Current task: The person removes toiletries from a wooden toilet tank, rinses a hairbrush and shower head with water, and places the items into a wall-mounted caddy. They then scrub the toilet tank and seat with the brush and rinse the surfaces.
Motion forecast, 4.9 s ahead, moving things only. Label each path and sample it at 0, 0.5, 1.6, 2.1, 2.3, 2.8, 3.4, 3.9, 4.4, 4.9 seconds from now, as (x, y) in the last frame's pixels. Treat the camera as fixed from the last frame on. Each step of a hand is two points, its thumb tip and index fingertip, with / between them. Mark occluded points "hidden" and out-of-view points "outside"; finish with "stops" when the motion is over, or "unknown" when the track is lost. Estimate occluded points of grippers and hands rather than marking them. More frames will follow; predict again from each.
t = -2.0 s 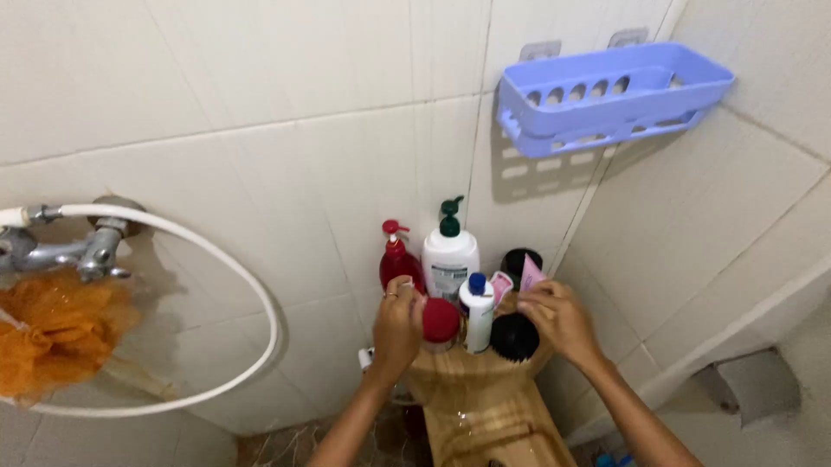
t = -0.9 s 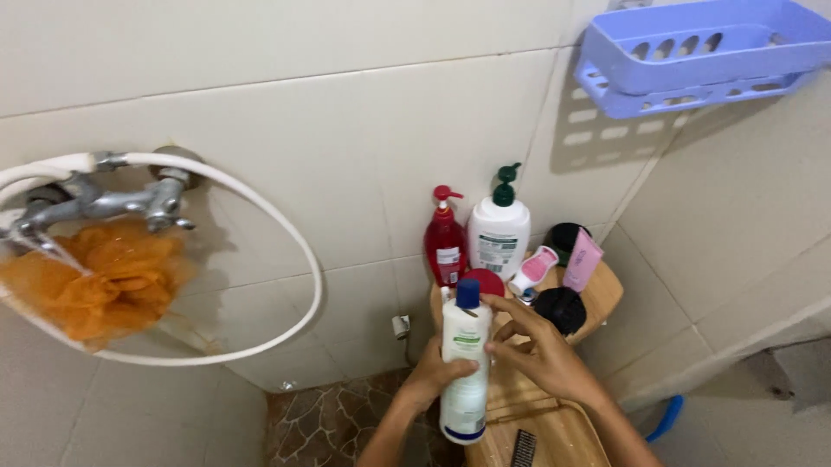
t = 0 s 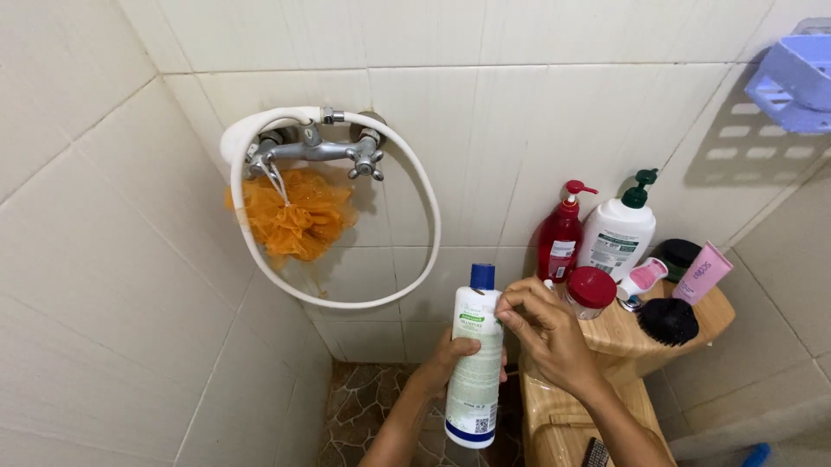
white bottle with blue cap: (475, 361) (473, 360) (459, 342) (451, 344) (448, 340) (476, 356) (610, 411) (646, 402) (643, 425) outside
small clear plastic scrap: (497, 315) (494, 326) (488, 355) (488, 344) (509, 340) (721, 407) outside outside outside outside
left hand: (484, 343)/(503, 339) (480, 346)/(499, 337) (448, 301)/(477, 318) (442, 309)/(474, 316) (439, 307)/(469, 317) (475, 326)/(495, 334) (613, 389)/(617, 388) (652, 402)/(653, 400) (641, 426)/(651, 432) outside
right hand: (501, 315)/(497, 313) (499, 335)/(496, 338) (502, 364)/(496, 354) (504, 347)/(506, 337) (521, 341)/(537, 353) outside outside outside outside outside

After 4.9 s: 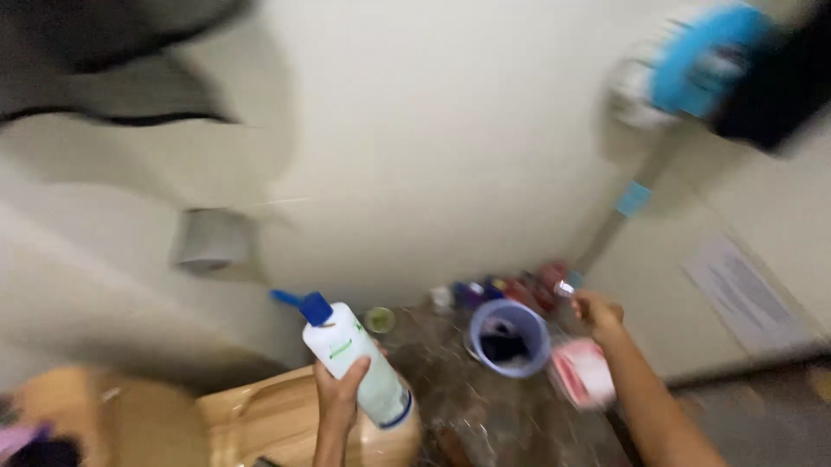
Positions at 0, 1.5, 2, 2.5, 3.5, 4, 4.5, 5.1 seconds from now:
white bottle with blue cap: (358, 363) hidden hidden (484, 338) outside outside outside outside
right hand: (573, 294)/(577, 297) (599, 359)/(595, 361) (575, 347)/(569, 349) (580, 358)/(572, 339) (335, 448)/(349, 443) unknown

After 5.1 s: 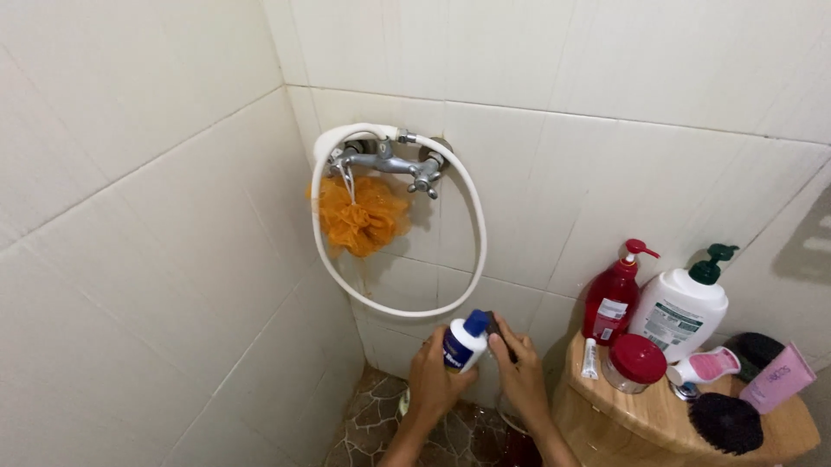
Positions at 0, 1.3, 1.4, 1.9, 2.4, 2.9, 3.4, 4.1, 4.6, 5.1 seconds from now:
white bottle with blue cap: (457, 350) (414, 401) (411, 394) (429, 325) (432, 356) (437, 359) (395, 336) (406, 309) (414, 328) (426, 343)
dark scrub brush with white bristles: (501, 337) (426, 339) (445, 327) (460, 320) (470, 273) (479, 253) (480, 233) (472, 302) (461, 311) (470, 316)
left hand: (472, 365)/(454, 335) (411, 413)/(443, 422) (410, 411)/(442, 412) (452, 340)/(435, 316) (456, 368)/(443, 335) (455, 376)/(450, 343) (403, 318)/(403, 310) (398, 283)/(398, 293) (404, 306)/(405, 320) (411, 320)/(417, 327)
right hand: (494, 339)/(496, 315) (456, 340)/(418, 335) (472, 333)/(436, 322) (473, 329)/(477, 303) (474, 278)/(471, 260) (466, 259)/(490, 241) (482, 213)/(470, 224) (476, 305)/(475, 306) (459, 313)/(470, 310) (470, 323)/(487, 316)

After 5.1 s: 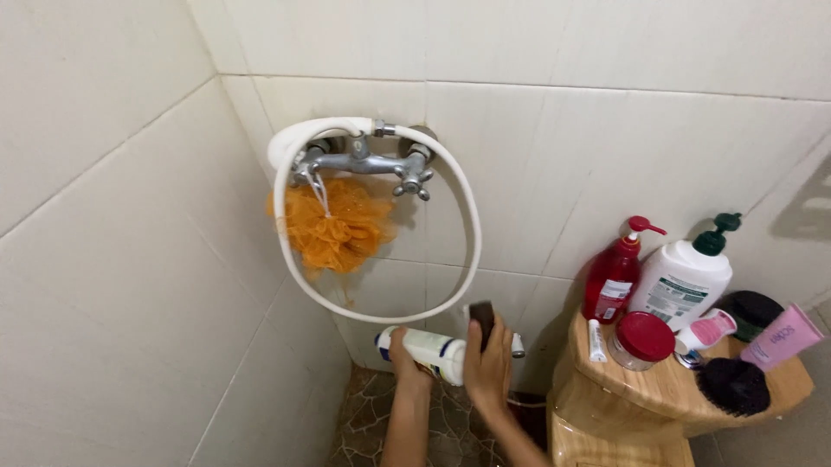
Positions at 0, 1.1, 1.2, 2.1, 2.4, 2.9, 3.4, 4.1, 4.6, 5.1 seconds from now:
white bottle with blue cap: (426, 350) (416, 412) (411, 406) (409, 243) (409, 235) (414, 242) (451, 316) (453, 359) (456, 371) (426, 259)
dark scrub brush with white bristles: (479, 324) hidden hidden hidden hidden hidden hidden outside outside hidden
white shower head with hose: (296, 135) (296, 135) (296, 135) (316, 115) (371, 32) (506, 148) (509, 290) (524, 395) (500, 344) (499, 224)
chrome cross tap handle: (412, 183) (412, 183) (412, 183) (431, 185) (427, 184) (420, 183) stops
left hand: (405, 327)/(412, 333) (430, 403)/(412, 400) (426, 399)/(403, 392) (428, 267)/(421, 221) (422, 258)/(421, 207) (432, 256)/(417, 217) (473, 330)/(445, 287) (441, 331)/(448, 341) (472, 379)/(466, 356) (452, 279)/(426, 217)

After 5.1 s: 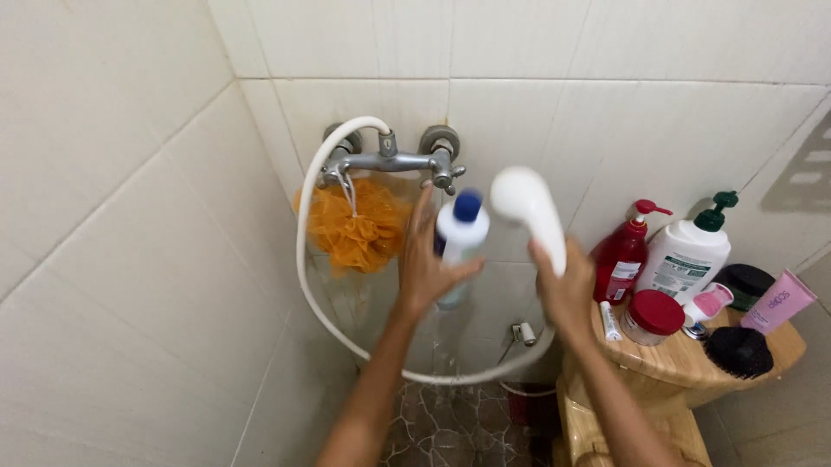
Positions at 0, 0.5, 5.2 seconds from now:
white bottle with blue cap: (458, 246) (457, 208) hidden
white shower head with hose: (530, 208) (541, 95) (560, 371)
left hand: (485, 263)/(455, 207) (479, 225)/(454, 172) (459, 186)/(434, 150)
right hand: (525, 245)/(537, 263) (553, 128)/(552, 154) (555, 396)/(554, 401)

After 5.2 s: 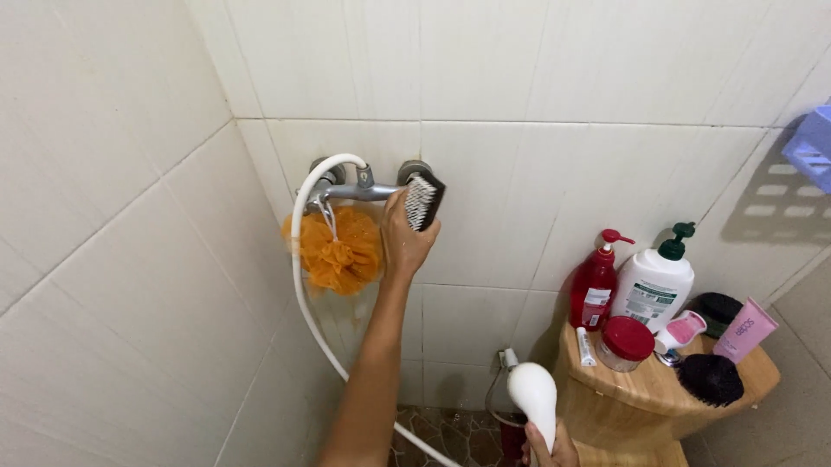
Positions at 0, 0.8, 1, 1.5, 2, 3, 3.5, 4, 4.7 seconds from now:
dark scrub brush with white bristles: (422, 201) (462, 358) (464, 363) (470, 382) (460, 390) (449, 372) (442, 401) (419, 404) (454, 381)
white shower head with hose: (536, 398) (520, 353) (509, 358) (505, 350) (482, 359) (490, 360) (487, 373) (453, 394) (492, 370)
left hand: (434, 218)/(411, 185) (469, 377)/(449, 361) (478, 383)/(459, 368) (482, 400)/(464, 389) (463, 413)/(449, 401) (449, 356)/(461, 382) (426, 397)/(435, 405) (419, 410)/(462, 433) (470, 382)/(467, 389)
right hand: (530, 424)/(531, 429) (522, 374)/(518, 380) (513, 376)/(507, 381) (493, 384)/(502, 375) (476, 392)/(483, 375) (479, 385)/(485, 375) (535, 362)/(480, 374) (460, 370)/(458, 380) (479, 384)/(502, 363)

